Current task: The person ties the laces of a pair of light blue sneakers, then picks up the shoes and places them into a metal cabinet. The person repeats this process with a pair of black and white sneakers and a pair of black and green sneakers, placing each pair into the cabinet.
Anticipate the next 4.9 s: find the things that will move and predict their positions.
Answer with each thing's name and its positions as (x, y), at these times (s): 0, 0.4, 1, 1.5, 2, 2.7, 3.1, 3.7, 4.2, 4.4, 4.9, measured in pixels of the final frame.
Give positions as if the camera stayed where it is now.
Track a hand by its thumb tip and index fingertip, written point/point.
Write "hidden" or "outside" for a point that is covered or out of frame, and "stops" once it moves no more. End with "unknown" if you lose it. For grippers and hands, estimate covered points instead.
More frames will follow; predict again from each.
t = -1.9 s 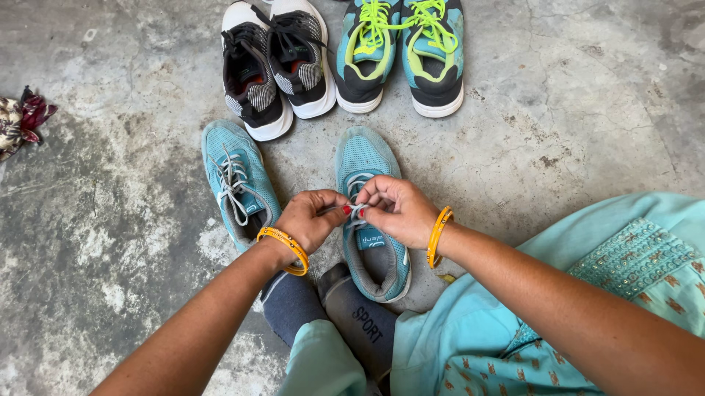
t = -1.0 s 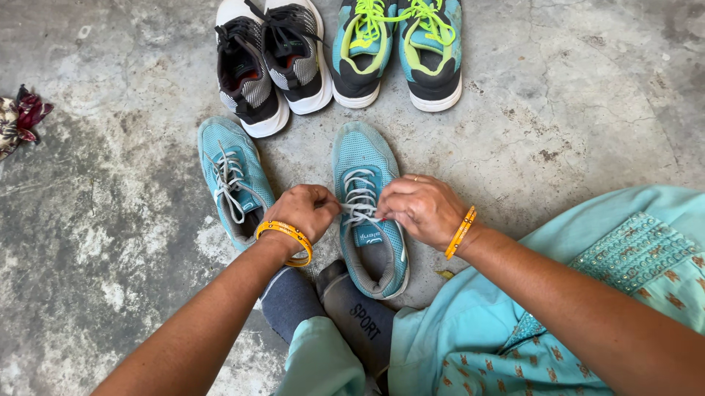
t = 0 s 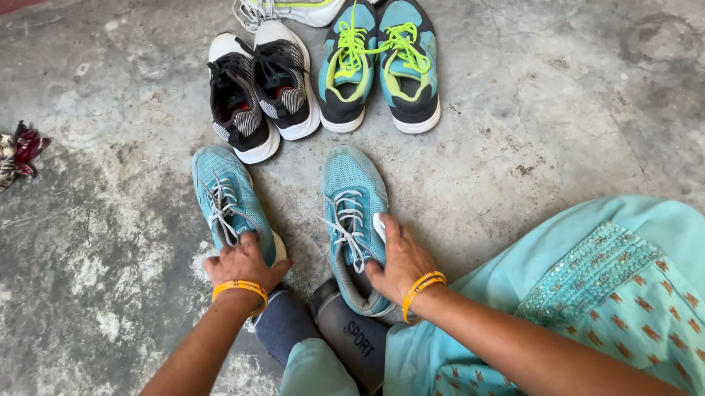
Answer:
light blue sneaker (left-foot): (231, 209) (266, 228) (319, 229) (519, 60) (513, 52) stops
light blue sneaker (right-foot): (357, 229) (335, 209) (383, 210) (570, 104) (576, 72) stops
teal and black sneaker with green laces (left-foot): (348, 66) (348, 66) (348, 66) (348, 66) (348, 66) (348, 66) (348, 66) (372, 66) (385, 57) stops
teal and black sneaker with green laces (right-foot): (409, 66) (409, 66) (409, 66) (409, 66) (409, 66) (409, 66) (409, 66) (435, 59) (448, 57) stops
left hand: (282, 264)/(249, 241) (313, 273)/(304, 246) (354, 274)/(347, 238) (512, 140)/(523, 119) (498, 114)/(520, 84) (439, 100)/(442, 49) (374, 105)/(354, 70) (383, 123)/(382, 101) (381, 148)/(373, 90) (325, 130)/(295, 74) (258, 137)/(267, 108)
right hand: (371, 267)/(386, 214) (350, 226)/(357, 191) (414, 216)/(406, 180) (595, 134)/(616, 91) (538, 106)/(562, 65) (466, 90)/(484, 46) (384, 106)/(385, 67) (398, 118)/(396, 97) (392, 124)/(381, 78) (341, 123)/(323, 81) (295, 119)/(290, 113)

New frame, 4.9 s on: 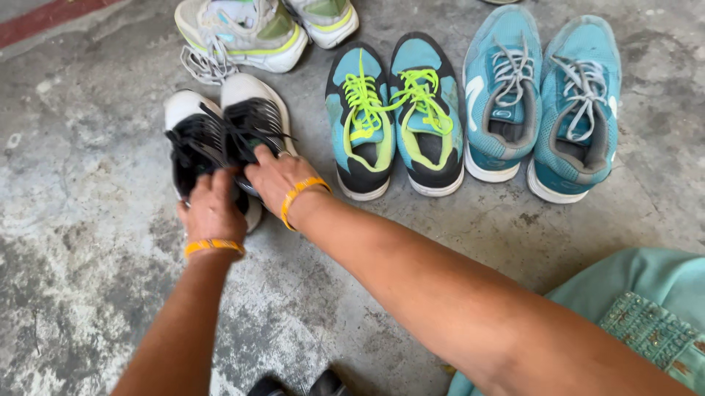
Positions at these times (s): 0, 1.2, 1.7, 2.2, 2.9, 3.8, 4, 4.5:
black and white sneaker (left-foot): (201, 154) (233, 129) stops
black and white sneaker (right-foot): (258, 130) (295, 122) stops
left hand: (227, 203)/(234, 170) (387, 205)/(380, 158) (322, 229)/(312, 180) (359, 202)/(349, 132) (363, 127)/(345, 62) outside outside (454, 136)/(463, 78)
right hand: (267, 180)/(260, 173) (408, 195)/(427, 144) (335, 240)/(339, 184) (375, 198)/(390, 130) (361, 122)/(394, 72) outside outside (474, 109)/(519, 61)

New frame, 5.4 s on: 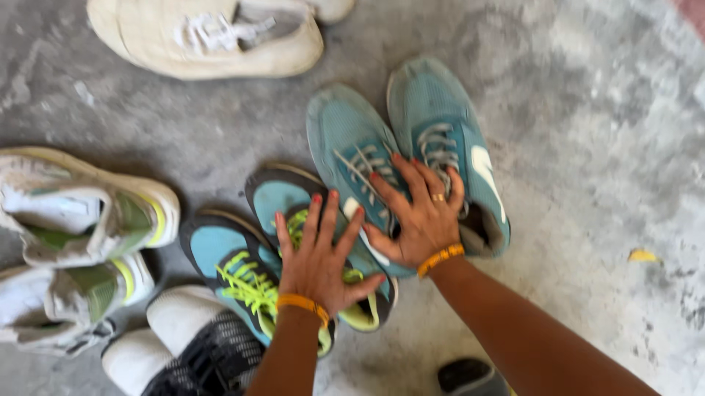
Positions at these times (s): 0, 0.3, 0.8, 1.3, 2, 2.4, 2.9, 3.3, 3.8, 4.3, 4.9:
light blue sneaker (left-foot): (358, 171) (358, 171) (396, 198) hidden hidden hidden hidden hidden hidden hidden hidden
light blue sneaker (right-foot): (446, 154) (446, 154) (470, 166) hidden hidden hidden hidden hidden hidden hidden hidden
left hand: (383, 276)/(357, 204) (377, 276)/(353, 203) (442, 294)/(442, 259) unknown
right hand: (362, 223)/(371, 175) (373, 228)/(394, 180) (439, 233)/(463, 217) unknown

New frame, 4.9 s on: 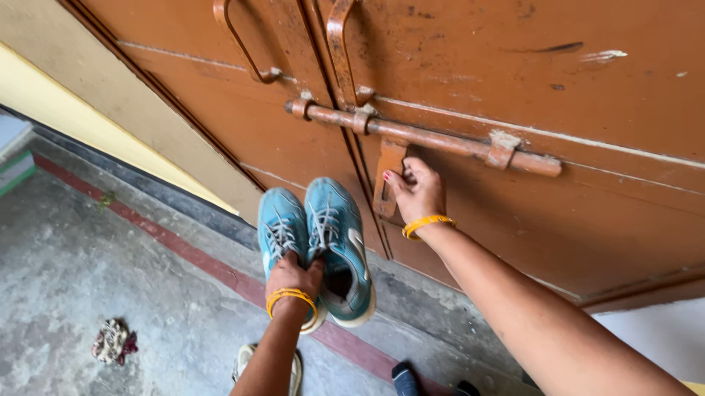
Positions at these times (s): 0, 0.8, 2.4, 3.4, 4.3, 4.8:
light blue sneaker (left-foot): (283, 242) (301, 218) (331, 121) (332, 102) outside outside
light blue sneaker (right-foot): (339, 251) (350, 237) (388, 131) (380, 124) (495, 19) outside
sliding door bolt with hasp: (421, 137) (515, 161) (562, 78) (562, 78) (562, 78) hidden
brown metal door leaf with bolt: (529, 143) (529, 143) (561, 150) (584, 97) (660, 135) (660, 135)
brown metal door leaf with handle: (226, 82) (226, 82) (278, 78) (216, 91) hidden hidden
left hand: (322, 255)/(302, 256) (329, 241)/(311, 238) (367, 110)/(350, 114) (358, 111)/(347, 114) (501, 6)/outside outside
right hand: (388, 167)/(398, 166) (466, 190)/(478, 183) (390, 55)/(401, 54) (411, 28)/outside outside outside

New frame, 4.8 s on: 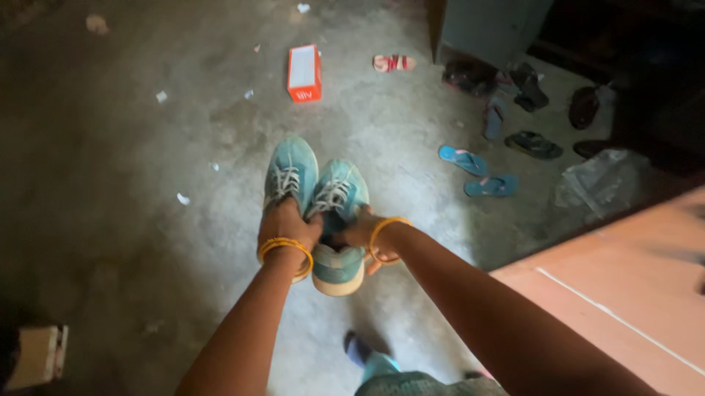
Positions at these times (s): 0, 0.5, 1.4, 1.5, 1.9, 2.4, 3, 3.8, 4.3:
light blue sneaker (left-foot): (289, 192) (318, 82) outside outside outside outside outside outside outside
light blue sneaker (right-foot): (338, 225) (354, 129) outside outside outside outside outside outside outside
left hand: (321, 213)/(301, 205) (340, 133)/(323, 108) outside outside outside outside outside outside outside
right hand: (333, 243)/(366, 212) (347, 149)/(392, 130) (367, 3)/outside outside outside outside outside outside outside

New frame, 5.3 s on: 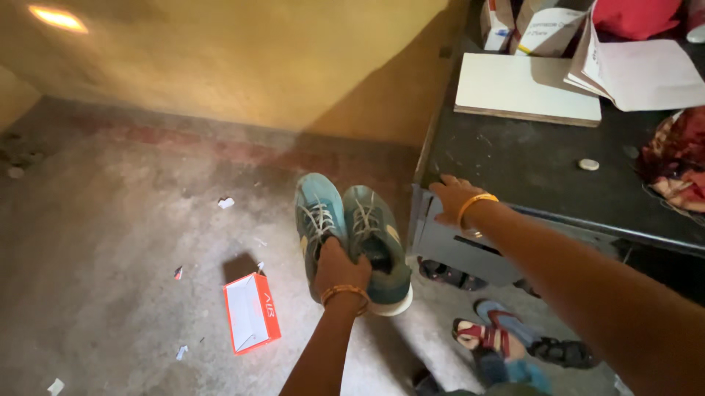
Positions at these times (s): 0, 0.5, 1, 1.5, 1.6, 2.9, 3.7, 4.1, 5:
light blue sneaker (left-foot): (321, 228) (354, 228) (363, 209) (387, 246) (394, 249) (421, 318) (430, 310) (413, 338) (461, 302)
light blue sneaker (right-foot): (377, 247) (411, 259) (415, 241) (434, 285) (439, 290) (459, 362) (464, 354) (461, 361) (487, 343)
grey metal cabinet door: (463, 253) (463, 253) (463, 253) (463, 253) (463, 253) (463, 253) (456, 248) (446, 271) (404, 285)
left hand: (361, 253)/(338, 243) (395, 260)/(371, 243) (399, 245)/(373, 229) (416, 286)/(394, 268) (424, 287)/(403, 271) (438, 367)/(424, 336) (443, 360)/(434, 328) (439, 368)/(433, 339) (468, 350)/(459, 327)
right hand: (435, 218)/(430, 183) (440, 231)/(445, 194) (429, 227)/(433, 196) (466, 243)/(474, 219) (478, 247)/(485, 233) (476, 264)/(482, 253) (479, 245)/(484, 246) (447, 278)/(451, 274) (463, 382)/(497, 379)

